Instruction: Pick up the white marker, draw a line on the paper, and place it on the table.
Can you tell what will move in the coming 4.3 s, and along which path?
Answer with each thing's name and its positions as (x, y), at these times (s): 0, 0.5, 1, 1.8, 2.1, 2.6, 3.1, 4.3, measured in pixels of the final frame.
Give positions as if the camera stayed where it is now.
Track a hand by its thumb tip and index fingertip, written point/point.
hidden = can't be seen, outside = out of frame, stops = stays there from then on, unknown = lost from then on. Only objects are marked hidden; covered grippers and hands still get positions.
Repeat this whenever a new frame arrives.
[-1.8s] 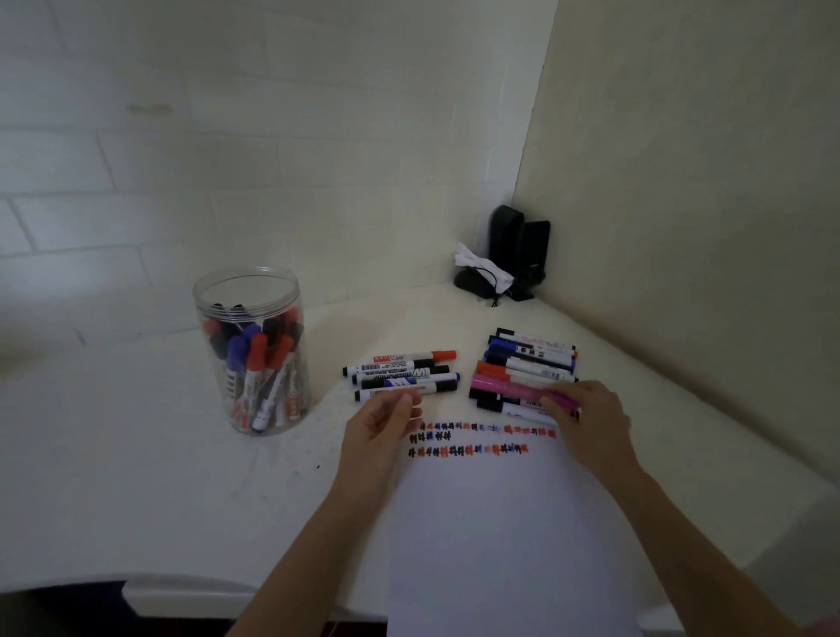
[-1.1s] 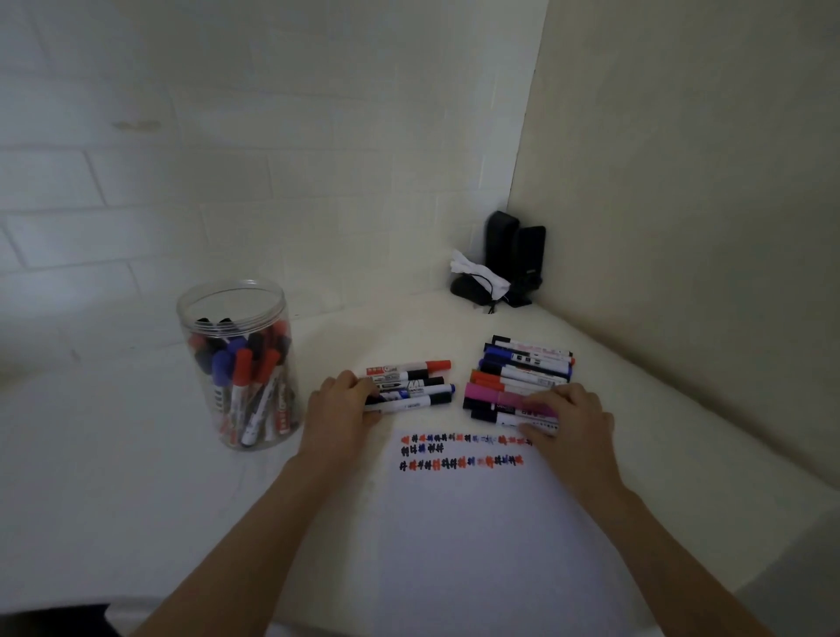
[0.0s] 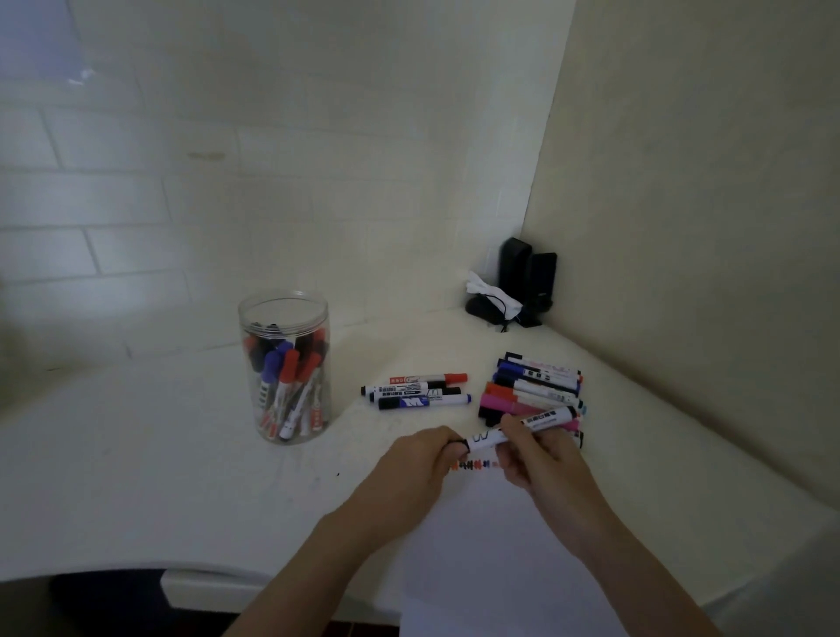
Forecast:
white marker with black cap: (512, 429) (502, 440) (473, 445) (523, 440) (544, 425) (586, 430) (584, 427) (601, 430)
left hand: (459, 436)/(464, 456) (469, 454)/(466, 464) (422, 416)/(443, 427) (436, 410)/(440, 413) (461, 429)/(462, 421) (475, 448)/(474, 437) stops
right hand: (504, 420)/(485, 438) (480, 437)/(468, 454) (501, 445)/(479, 447) (529, 454)/(514, 429) (547, 434)/(540, 397) (562, 435)/(555, 443) (560, 438)/(556, 435) (574, 431)/(568, 447)

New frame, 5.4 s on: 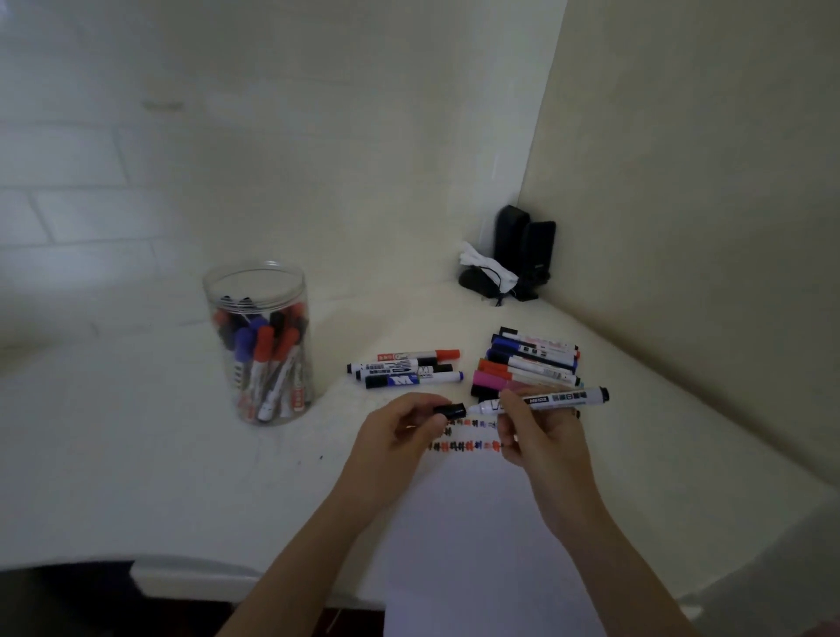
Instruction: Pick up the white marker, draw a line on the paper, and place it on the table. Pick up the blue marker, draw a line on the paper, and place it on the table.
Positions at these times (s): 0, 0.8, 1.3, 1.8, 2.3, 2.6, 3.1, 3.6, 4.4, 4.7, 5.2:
white marker with black cap: (538, 401) (466, 414) (362, 390) (193, 248) hidden hidden hidden hidden hidden hidden hidden
blue and white marker: (413, 380) (413, 380) (413, 380) (413, 380) (413, 380) (413, 399) (471, 419) (551, 474) (608, 424) (593, 418) (589, 418)
left hand: (440, 418)/(451, 404) (388, 428)/(397, 411) (302, 385)/(301, 355) (163, 198)/(148, 192) (295, 254)/(284, 271) (369, 383)/(374, 371) (432, 428)/(432, 422) (534, 491)/(516, 497) (524, 456)/(505, 428) stops
right hand: (502, 394)/(498, 415) (426, 402)/(428, 441) (414, 397)/(407, 396) (387, 329)/(388, 314) (431, 379)/(419, 351) (433, 421)/(433, 402) (481, 413)/(475, 421) (533, 462)/(551, 494) (560, 420)/(565, 429) (552, 426)/(562, 442) (550, 427)/(556, 434)

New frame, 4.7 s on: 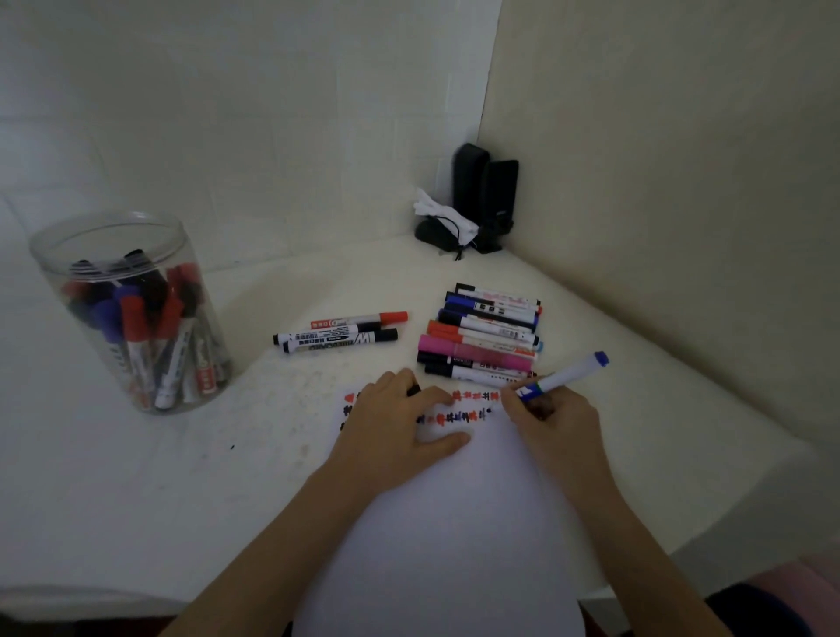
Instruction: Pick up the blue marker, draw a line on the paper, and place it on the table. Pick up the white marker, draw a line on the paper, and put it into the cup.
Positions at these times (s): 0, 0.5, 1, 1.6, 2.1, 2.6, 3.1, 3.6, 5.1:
blue and white marker: (554, 380) (550, 380) (553, 381) (575, 384) (471, 392) (458, 391) (440, 396) (437, 392) hidden
white marker with black cap: (340, 341) (340, 341) (340, 341) (340, 341) (340, 341) (340, 341) (340, 341) (340, 341) (478, 330)
left hand: (471, 432)/(452, 398) (470, 429)/(452, 397) (470, 431)/(452, 399) (392, 398)/(404, 364) (385, 410)/(390, 395) (385, 407)/(394, 394) (385, 412)/(391, 395) (380, 403)/(380, 386) (372, 329)/(388, 328)
right hand: (505, 393)/(516, 410) (502, 394)/(509, 401) (506, 392)/(513, 402) (517, 374)/(512, 383) (436, 377)/(429, 397) (431, 381)/(428, 400) (405, 388)/(407, 407) (450, 380)/(450, 398) (452, 324)/(447, 328)

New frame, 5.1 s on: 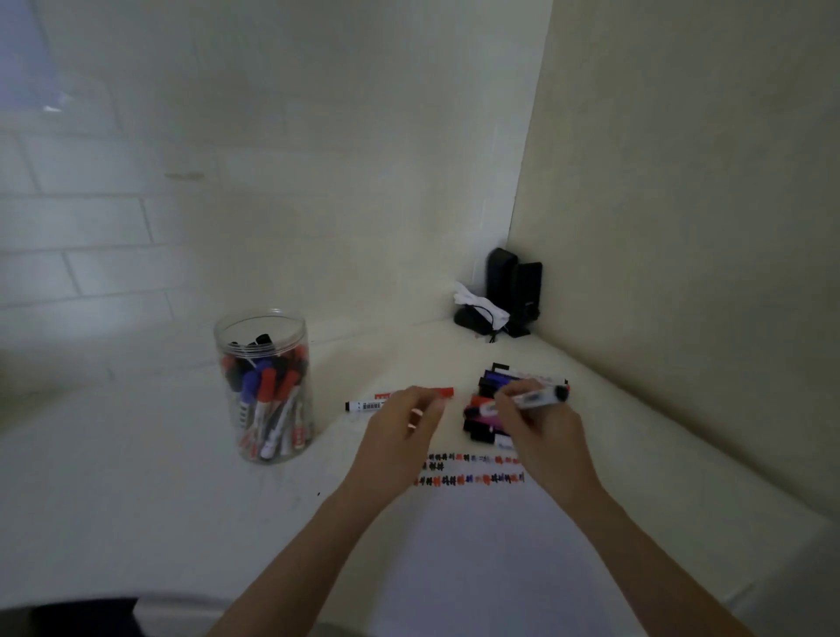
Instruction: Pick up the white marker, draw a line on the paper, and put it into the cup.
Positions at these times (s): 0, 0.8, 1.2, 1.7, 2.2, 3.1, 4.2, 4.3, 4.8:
white marker with black cap: (516, 402) (526, 450) (565, 441) (591, 450) (581, 448) (579, 449) (526, 455) (516, 454) (496, 459)
left hand: (440, 397)/(450, 397) (500, 467)/(504, 476) (489, 484)/(468, 434) (517, 488)/(508, 460) (510, 484)/(502, 464) (511, 485)/(503, 465) (426, 472)/(433, 455) stops
right hand: (499, 396)/(495, 399) (498, 441)/(504, 478) (547, 430)/(527, 443) (545, 445)/(544, 456) (541, 456)/(546, 466) (539, 458)/(545, 468) (490, 442)/(482, 461) (480, 441)/(473, 458) (454, 447)/(446, 464)

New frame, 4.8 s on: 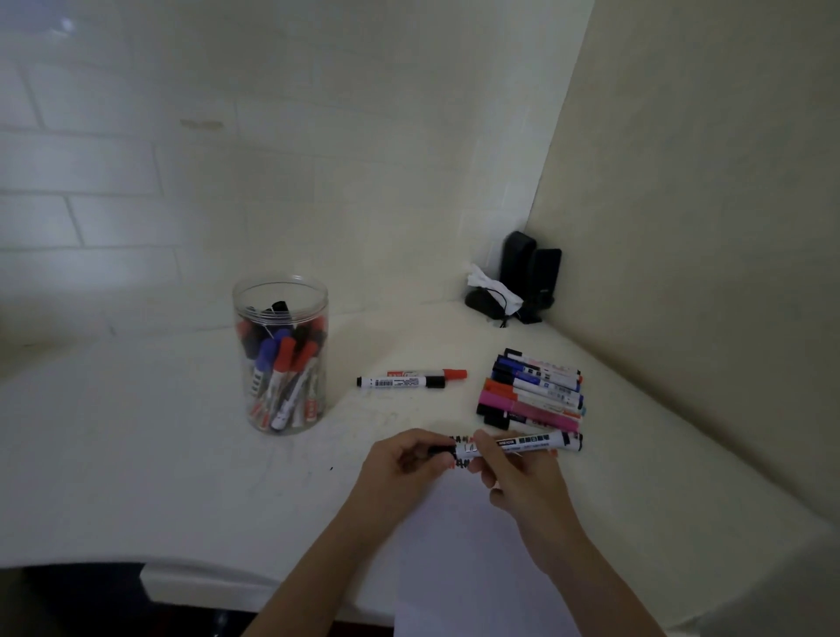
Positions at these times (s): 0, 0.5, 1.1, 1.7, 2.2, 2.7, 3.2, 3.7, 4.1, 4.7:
white marker with black cap: (512, 445) (508, 448) (342, 337) (276, 303) hidden hidden hidden hidden hidden hidden
white whiteboard marker with thick black cap: (400, 382) (400, 382) (400, 382) (400, 382) (400, 382) (401, 397) (512, 428) (682, 442) (614, 441) (600, 437)
left hand: (448, 455)/(454, 442) (451, 455)/(450, 439) (317, 298)/(300, 289) (285, 274)/(272, 266) (344, 242)/(323, 267) (379, 420)/(377, 414) (478, 434)/(480, 431) (434, 440)/(436, 472) (518, 448)/(523, 440) (544, 475)/(533, 454)
right hand: (476, 432)/(466, 448) (478, 426)/(484, 449) (373, 382)/(378, 377) (435, 384)/(430, 382) (441, 381)/(432, 367) (408, 393)/(411, 384) (494, 423)/(497, 434) (644, 423)/(649, 450) (573, 435)/(572, 443) (567, 442)/(568, 461)

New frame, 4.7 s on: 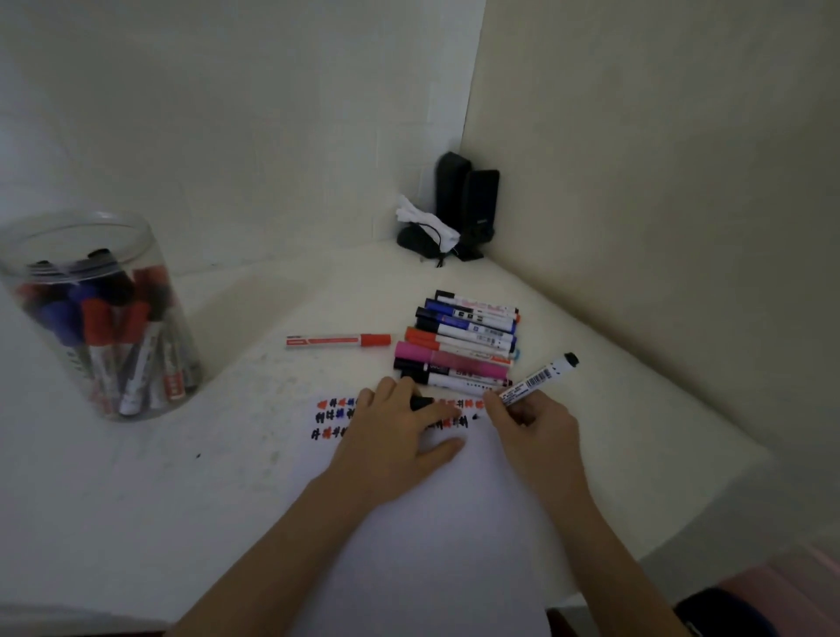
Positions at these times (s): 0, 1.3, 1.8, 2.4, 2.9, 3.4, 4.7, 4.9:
white whiteboard marker with thick black cap: (530, 384) (526, 388) (552, 414) (356, 484) (308, 508) (217, 503) outside outside
left hand: (462, 434)/(454, 409) (461, 436)/(453, 409) (419, 382)/(435, 378) (331, 422)/(344, 411) (342, 430)/(364, 419) (301, 422)/(316, 401) outside outside
right hand: (490, 394)/(492, 414) (489, 397)/(492, 414) (497, 393)/(496, 397) (404, 394)/(397, 415) (386, 407)/(374, 423) (397, 385)/(387, 404) (360, 385)/(354, 382) (355, 375)/(347, 374)

